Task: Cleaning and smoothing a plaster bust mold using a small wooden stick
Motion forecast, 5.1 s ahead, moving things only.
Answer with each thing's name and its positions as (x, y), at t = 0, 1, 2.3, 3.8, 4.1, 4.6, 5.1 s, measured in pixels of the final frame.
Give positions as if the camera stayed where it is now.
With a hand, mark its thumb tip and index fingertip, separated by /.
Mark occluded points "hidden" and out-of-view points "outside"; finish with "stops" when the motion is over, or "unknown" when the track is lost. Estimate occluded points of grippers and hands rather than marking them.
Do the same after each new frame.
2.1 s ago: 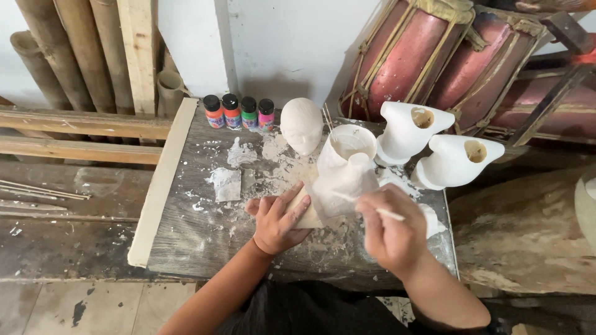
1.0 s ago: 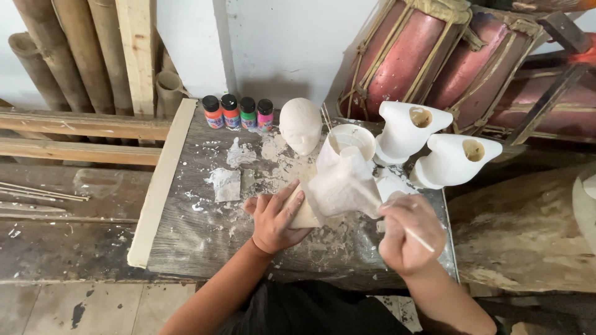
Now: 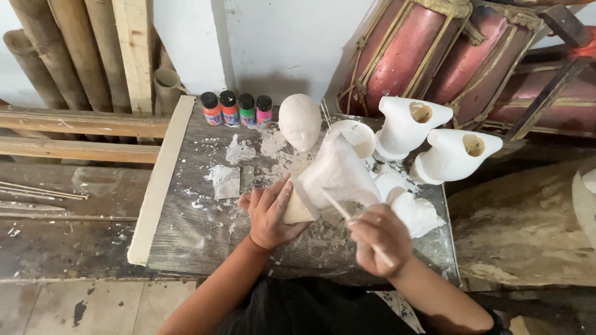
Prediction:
white plaster torso bust: (329, 180) (322, 175) (318, 170) (316, 169) stops
thin wooden brush stick: (358, 228) (376, 219) (347, 234) (384, 218) (374, 228) (381, 223) (342, 238)
left hand: (313, 214)/(293, 183) (312, 215)/(285, 180) (308, 208)/(275, 174) (310, 216)/(275, 173) (309, 216)/(274, 177) stops
right hand: (360, 234)/(345, 229) (372, 220)/(370, 217) (350, 243)/(339, 235) (386, 225)/(376, 219) (373, 226)/(372, 226) (381, 236)/(378, 225) (343, 241)/(338, 243)

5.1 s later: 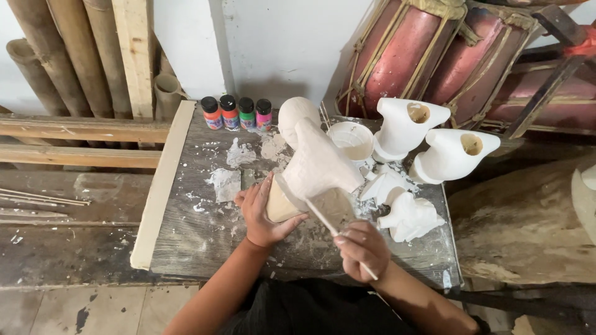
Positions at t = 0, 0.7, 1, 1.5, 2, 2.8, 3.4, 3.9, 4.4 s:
white plaster torso bust: (312, 168) (314, 169) (317, 172) (324, 178) (328, 180) (310, 178) (308, 175) (303, 175) (293, 166)
thin wooden brush stick: (342, 239) (362, 230) (415, 228) (405, 171) (426, 173) (383, 161) (360, 215) (353, 209) hidden
left hand: (308, 219)/(271, 180) (310, 221)/(273, 181) (305, 220)/(277, 182) (312, 218)/(286, 183) (312, 219)/(288, 185) (303, 227)/(268, 182) (302, 226)/(263, 180) (298, 228)/(265, 180) (284, 223)/(265, 172)
right hand: (343, 243)/(338, 244) (361, 236)/(358, 231) (431, 232)/(423, 221) (411, 167)/(408, 169) (429, 167)/(419, 175) (391, 156)/(382, 161) (348, 203)/(343, 203) (348, 206)/(341, 190) (298, 218)/(307, 195)

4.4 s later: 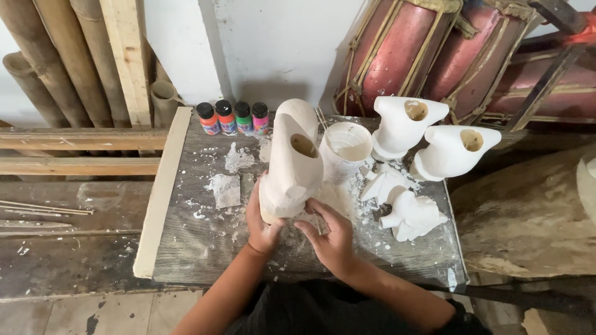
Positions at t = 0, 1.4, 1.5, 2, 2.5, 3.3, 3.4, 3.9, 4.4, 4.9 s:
white plaster torso bust: (291, 169) (293, 172) (294, 173) (295, 172) (294, 171) (279, 163) stops
thin wooden brush stick: hidden hidden hidden (362, 145) (372, 145) (334, 202) (321, 214) (333, 210) (308, 189) (321, 186)
left hand: (284, 227)/(264, 176) (301, 220)/(274, 179) (295, 216)/(277, 182) (296, 215)/(278, 181) (300, 217)/(276, 179) (302, 206)/(267, 175) (302, 206)/(265, 176) (300, 206)/(263, 177) (298, 206)/(267, 176) (296, 210)/(268, 177)
right hand: (297, 222)/(306, 198) (341, 151)/(342, 150) (346, 150)/(354, 162) (365, 143)/(363, 138) (374, 140)/(367, 135) (355, 207)/(356, 203) (331, 220)/(329, 217) (348, 217)/(347, 214) (328, 182)/(329, 181) (335, 175)/(336, 181)

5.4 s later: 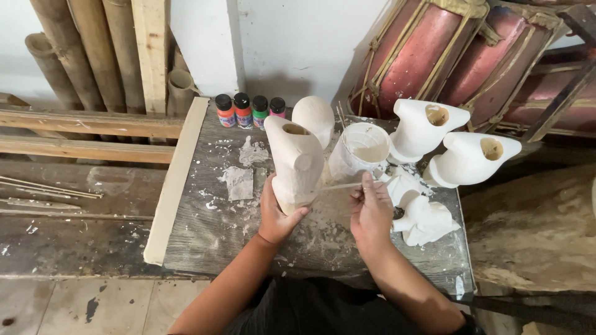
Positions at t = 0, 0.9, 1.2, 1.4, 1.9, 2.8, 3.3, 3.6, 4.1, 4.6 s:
thin wooden brush stick: (346, 186) (325, 221) (338, 208) (321, 220) (334, 209) (352, 203) (342, 215) (352, 209) (339, 224) (348, 214)
right hand: (368, 175)/(366, 187) (323, 226)/(314, 219) (334, 212)/(325, 207) (316, 227)/(312, 225) (331, 217)/(323, 213) (349, 209)/(341, 201) (341, 222)/(335, 217) (348, 212)/(342, 207) (337, 229)/(331, 226) (348, 219)/(340, 216)

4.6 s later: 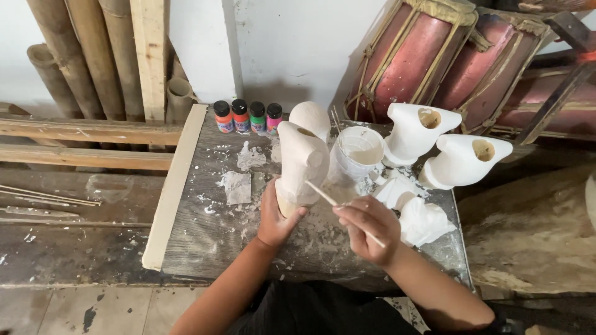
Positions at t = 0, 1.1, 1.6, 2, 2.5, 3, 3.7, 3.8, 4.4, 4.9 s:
thin wooden brush stick: (346, 214) (345, 213) (335, 221) (331, 224) (351, 212) (351, 220) (340, 230) (353, 218) (351, 220) (339, 233)
left hand: (310, 210)/(285, 175) (310, 213)/(286, 178) (311, 212)/(286, 178) (308, 210)/(289, 180) (311, 215)/(287, 178) (308, 212)/(285, 177) (298, 211)/(295, 184) (304, 217)/(299, 185) (306, 217)/(299, 186) (298, 212)/(297, 187)
right hand: (345, 219)/(337, 217) (343, 217)/(337, 213) (332, 225)/(326, 225) (327, 229)/(321, 223) (346, 217)/(337, 210) (348, 221)/(341, 218) (339, 233)/(330, 230) (356, 227)/(344, 222) (348, 225)/(341, 222) (337, 238)/(330, 232)

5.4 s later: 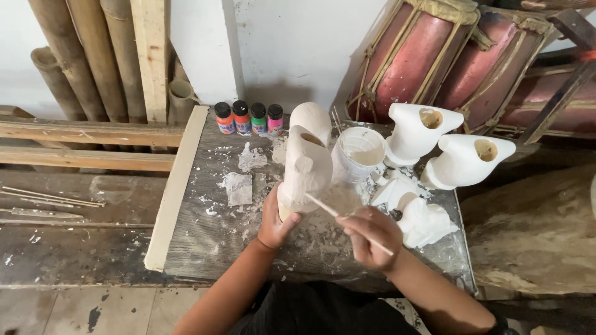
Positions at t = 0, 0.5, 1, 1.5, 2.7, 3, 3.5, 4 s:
white plaster torso bust: (305, 168) (302, 167) (300, 168) (300, 167) (299, 164) (301, 164) (296, 165) (294, 160)
thin wooden brush stick: (349, 224) (357, 221) (367, 205) (349, 223) (362, 152) (367, 143) (386, 150) (403, 145)
left hand: (301, 219)/(297, 188) (299, 217)/(296, 185) (294, 216)/(296, 185) (297, 216)/(297, 185) (308, 211)/(277, 172) (313, 209)/(278, 170) (312, 213)/(284, 175) (313, 208)/(281, 168)
right hand: (348, 230)/(339, 226) (359, 221)/(347, 219) (368, 210)/(357, 207) (349, 228)/(339, 226) (356, 157)/(360, 154) (363, 146)/(361, 142) (383, 153)/(379, 150) (429, 149)/(422, 153)

